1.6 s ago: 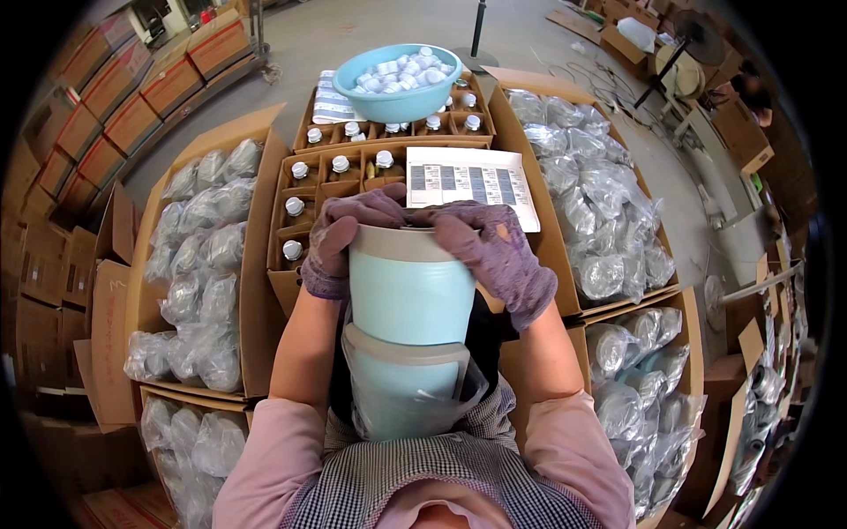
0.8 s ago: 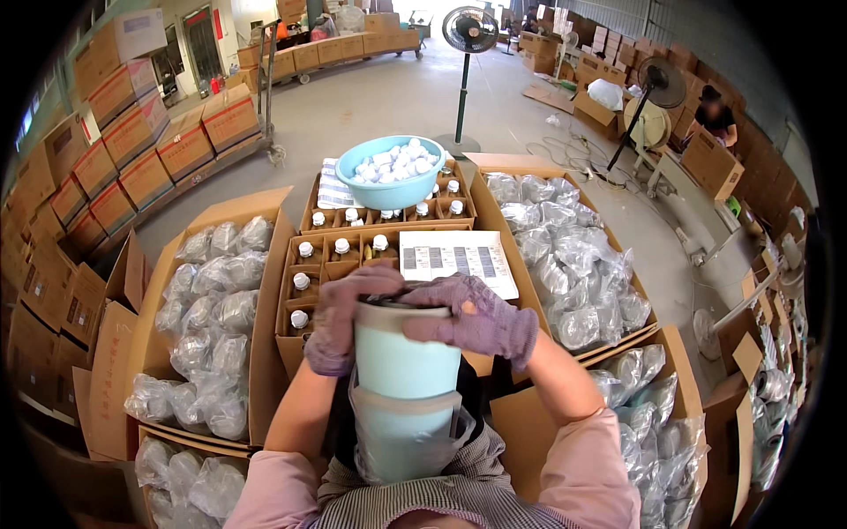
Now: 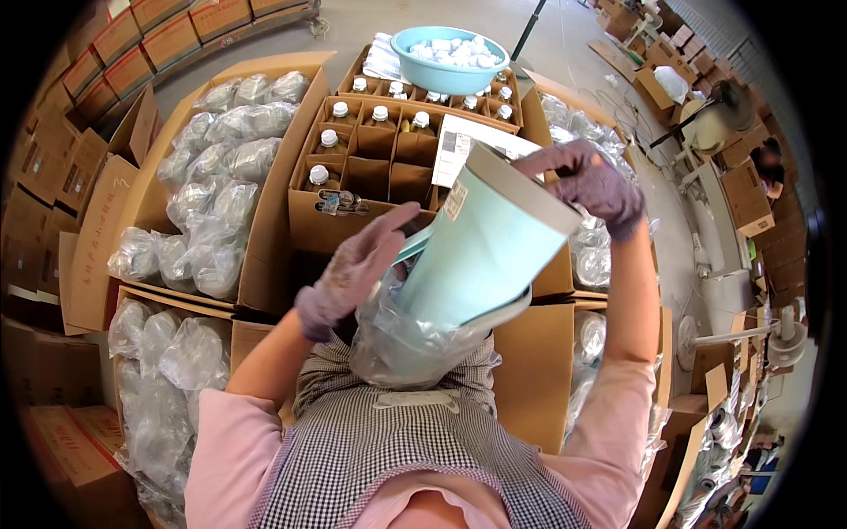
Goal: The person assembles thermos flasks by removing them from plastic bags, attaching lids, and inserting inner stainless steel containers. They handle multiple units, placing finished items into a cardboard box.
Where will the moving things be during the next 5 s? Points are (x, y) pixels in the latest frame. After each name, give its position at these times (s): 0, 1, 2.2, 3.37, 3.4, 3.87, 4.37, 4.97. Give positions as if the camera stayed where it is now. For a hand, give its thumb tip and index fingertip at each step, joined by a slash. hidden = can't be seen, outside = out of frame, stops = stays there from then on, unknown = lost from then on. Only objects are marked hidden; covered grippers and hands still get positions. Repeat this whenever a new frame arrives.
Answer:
light blue thermos flask: (470, 258) (431, 262) (510, 260) (111, 224) (105, 224) (174, 162) (160, 219) (178, 215)
clear plastic bag: (410, 337) (447, 217) (533, 258) (112, 228) (106, 228) (178, 161) (157, 218) (178, 213)
left hand: (404, 243)/(418, 221) (519, 51)/(518, 45) (430, 300)/(438, 299) (134, 272)/(128, 261) (127, 266)/(121, 256) (172, 195)/(164, 199) (179, 245)/(176, 242) (194, 255)/(193, 253)
right hand: (533, 203)/(512, 176) (467, 215)/(476, 137) (639, 324)/(654, 312) (315, 177)/(307, 180) (315, 177)/(307, 181) (341, 176)/(341, 175) (264, 236)/(253, 235) (263, 242)/(255, 238)

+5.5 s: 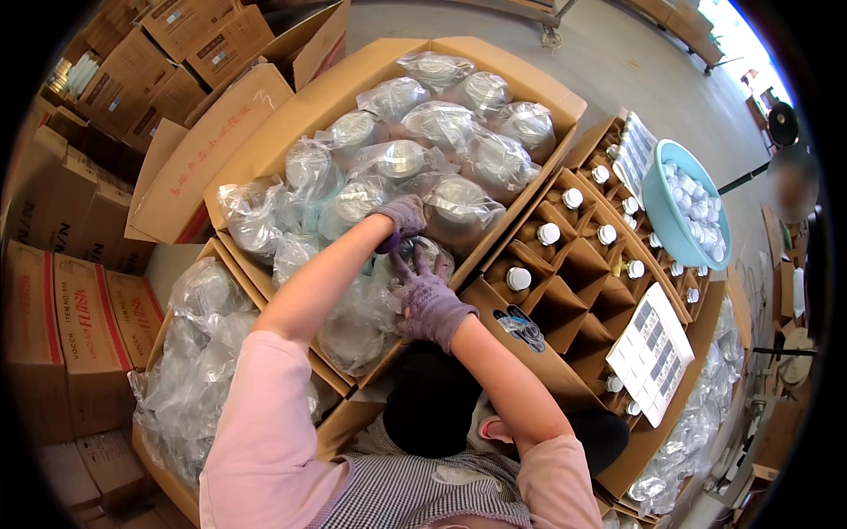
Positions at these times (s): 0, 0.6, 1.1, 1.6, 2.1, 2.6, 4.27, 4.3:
pink thermos flask: (458, 214) (430, 168) (501, 312) (570, 446) (566, 425) (611, 468) (589, 468) (590, 468)
clear plastic bag: (459, 208) (426, 155) (469, 336) (586, 436) (503, 458) (551, 482) (536, 499) (537, 499)
grey round thermos cap: hidden hidden hidden (642, 397) (633, 357) (672, 450) (665, 436) (666, 436)
small yellow utility knife: hidden hidden hidden hidden (630, 276) (630, 276) (605, 454) (607, 455)
black oval brand sticker: hidden hidden hidden (594, 450) (620, 453) (625, 499) (618, 479) (617, 477)
left hand: (420, 222)/(419, 215) (381, 190)/(391, 178) (402, 347)/(403, 308) (547, 447)/(572, 408) (442, 483)/(462, 480) (586, 312)/(579, 296) (593, 451)/(615, 444) (594, 454)/(615, 447)
right hand: (402, 323)/(393, 293) (398, 324)/(394, 291) (664, 275)/(623, 246) (592, 459)/(655, 419) (677, 448)/(690, 425) (691, 482)/(676, 460) (678, 451)/(672, 443) (678, 451)/(672, 443)

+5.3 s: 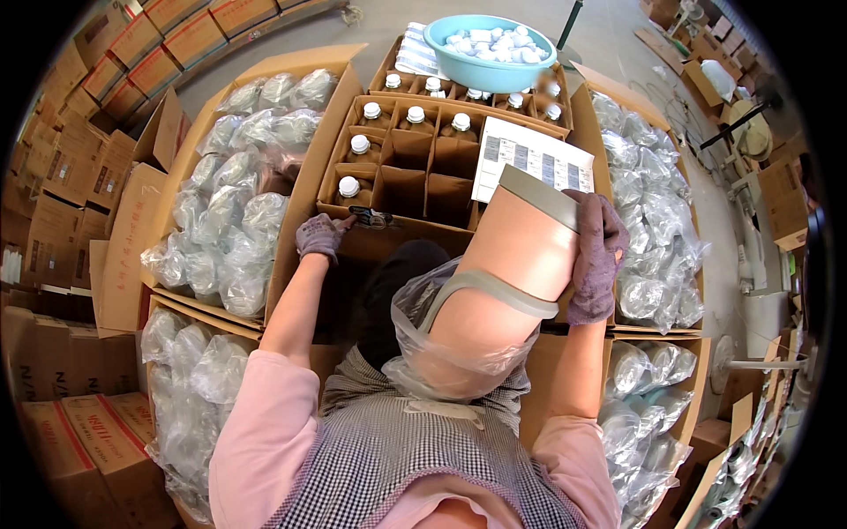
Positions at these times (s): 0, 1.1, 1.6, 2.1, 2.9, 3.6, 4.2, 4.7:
pink thermos flask: (500, 280) (497, 283) (507, 289) (514, 286) (501, 288) (486, 293) stops
clear plastic bag: (453, 346) (456, 376) (459, 379) (459, 385) (441, 372) (455, 373) stops
grey round thermos cap: (543, 196) (527, 195) (533, 201) (532, 202) (537, 202) (512, 194) (526, 197) hidden
small yellow utility knife: hidden (469, 246) (482, 262) hidden hidden (515, 236) hidden hidden
blue and white barcode sticker: hidden (507, 254) (522, 271) (542, 283) (532, 264) (506, 250) (506, 243) hidden
left hand: (353, 224)/(330, 225) (453, 232)/(455, 227) (507, 272)/(493, 259) (525, 311)/(501, 319) (367, 212)/(349, 217) (490, 214)/(511, 211) (505, 231)/(514, 218) (492, 250)/(506, 222)
right hand: (592, 202)/(568, 203) (567, 205)/(558, 204) (565, 220)/(563, 205) (564, 219)/(562, 204) (576, 209)/(571, 207) (531, 199)/(530, 167) stops

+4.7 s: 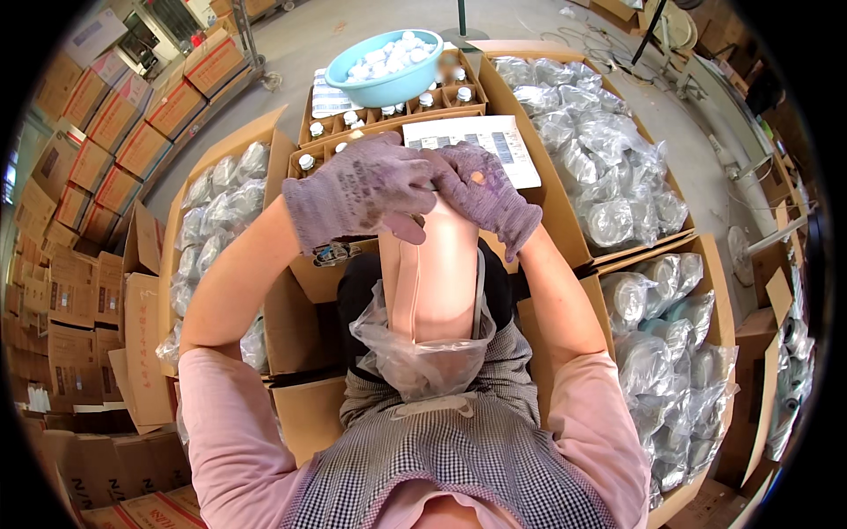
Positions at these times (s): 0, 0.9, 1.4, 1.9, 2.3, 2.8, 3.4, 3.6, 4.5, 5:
pink thermos flask: (430, 275) (428, 278) (435, 271) (451, 259) (446, 260) (464, 267) (442, 251) (427, 264) (413, 242) (413, 242)
clear plastic bag: (423, 354) (420, 354) (430, 358) (443, 360) (441, 359) (444, 366) (451, 359) (447, 368) (419, 363) (419, 363)
grey round thermos cap: hidden hidden (417, 179) (433, 176) (424, 177) (479, 182) (432, 168) (416, 181) (408, 152) (408, 152)
small yellow utility knife: hidden (392, 239) (277, 222) (323, 184) (345, 167) (364, 154) (357, 156) stops
left hand: (407, 234)/(403, 205) (387, 242)/(397, 233) (316, 233)/(315, 224) (334, 250)/(321, 261) (330, 213)/(314, 221) (377, 166)/(357, 161) (351, 127)/(366, 130) (355, 144)/(408, 161) (451, 164)/(447, 146) (463, 175)/(465, 165)
right hand: (429, 176)/(416, 156) (416, 178)/(405, 170) (444, 170)/(437, 169) (458, 163)/(454, 166) (445, 169)/(451, 166) (502, 201)/(498, 175) (455, 153)/(448, 152) (433, 154)/(429, 156) (484, 182)/(484, 155) (478, 181)/(480, 163)

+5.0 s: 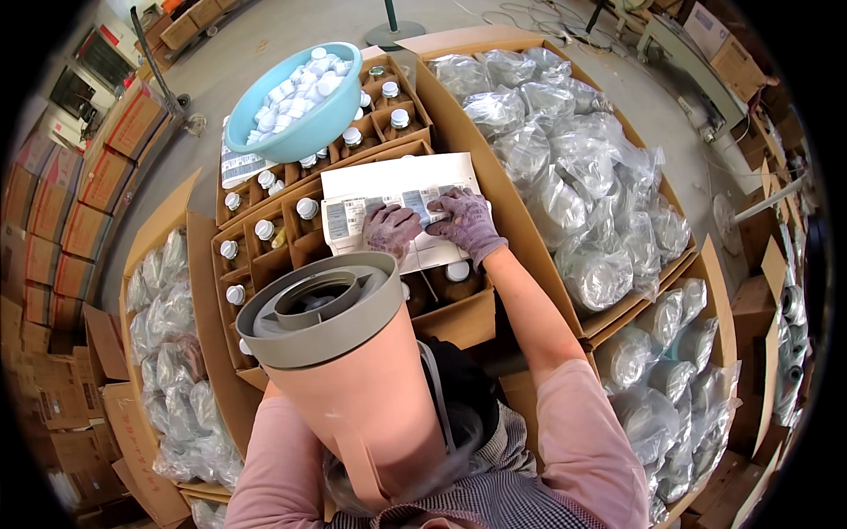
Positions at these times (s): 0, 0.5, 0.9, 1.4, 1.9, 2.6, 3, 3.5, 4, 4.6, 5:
pink thermos flask: (360, 384) (360, 384) (374, 401) (382, 406) (382, 404) (391, 392) (363, 440) (350, 444) (365, 442) stops
clear plastic bag: (404, 479) (404, 479) (409, 483) (397, 501) (388, 521) (419, 473) (412, 464) stops
grey round thermos cap: (322, 307) (322, 307) (299, 323) (314, 327) (318, 333) (323, 351) (281, 502) (258, 453) (242, 251) (289, 231) (320, 247)
white barcode label: (414, 206) (282, 190) (314, 403) (341, 401) (346, 391) (352, 393) hidden hidden hidden hidden hidden
left hand: (413, 232)/(414, 220) (269, 219)/(268, 211) (275, 408)/(269, 397) (314, 410)/(309, 398) (321, 404)/(297, 384) (386, 473)/(343, 438) (303, 408)/(324, 380) (232, 511)/(172, 408) (240, 329)/(221, 258) (273, 317)/(260, 250) (329, 315)/(286, 255)
right hand: (434, 235)/(432, 209) (428, 203)/(421, 170) (305, 333)/(313, 302) (347, 362)/(321, 311) (382, 393)/(327, 317) (361, 394)/(320, 321) (328, 479)/(324, 471) (326, 386)/(318, 224) (322, 150)/(304, 147) (310, 237)/(303, 186) (345, 237)/(330, 215)

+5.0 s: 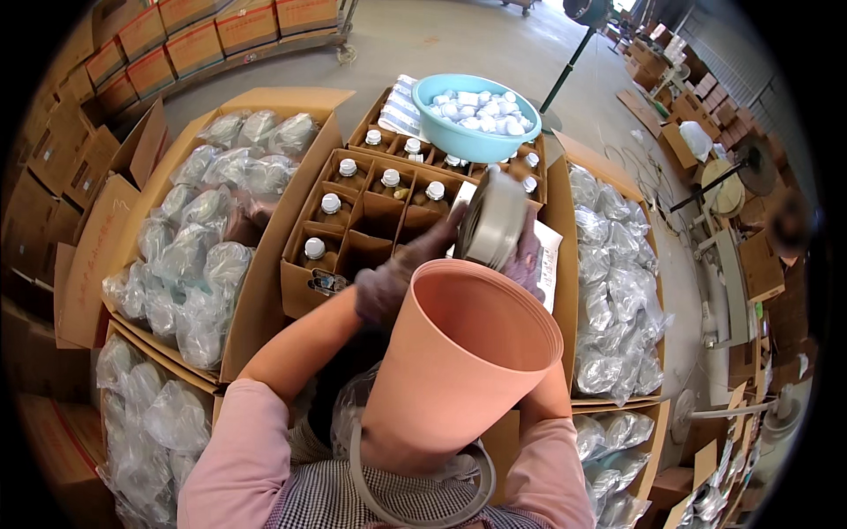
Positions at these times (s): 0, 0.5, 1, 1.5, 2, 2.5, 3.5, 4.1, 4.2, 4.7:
pink thermos flask: (453, 370) (453, 370) (398, 346) (405, 340) (421, 357) (432, 379) (438, 401) (433, 403) (437, 404) (454, 372)
grey round thermos cap: (492, 222) (484, 224) (469, 236) (469, 236) (469, 236) (469, 236) (469, 236) (469, 236) (469, 236) (461, 239)
shiny silver inner flask: (315, 253) (315, 253) (314, 253) (341, 177) (477, 207) (454, 301) (479, 342) (471, 353) (474, 356) (485, 323)
left hand: (466, 266)/(476, 209) (416, 239)/(436, 221) (345, 261)/(388, 276) (291, 206)/(360, 210) (395, 196)/(438, 195) (403, 273)/(446, 230) (449, 343)/(473, 287) (451, 345)/(457, 321) (447, 331)/(464, 322) (452, 248)/(450, 255)
right hand: (504, 229)/(491, 209) (486, 215)/(497, 211) (321, 264)/(306, 246) (390, 192)/(394, 136) (565, 163)/(544, 126) (466, 317)/(454, 265) (502, 327)/(481, 299) (459, 364)/(470, 334) (472, 360)/(475, 333) (477, 322)/(475, 302)

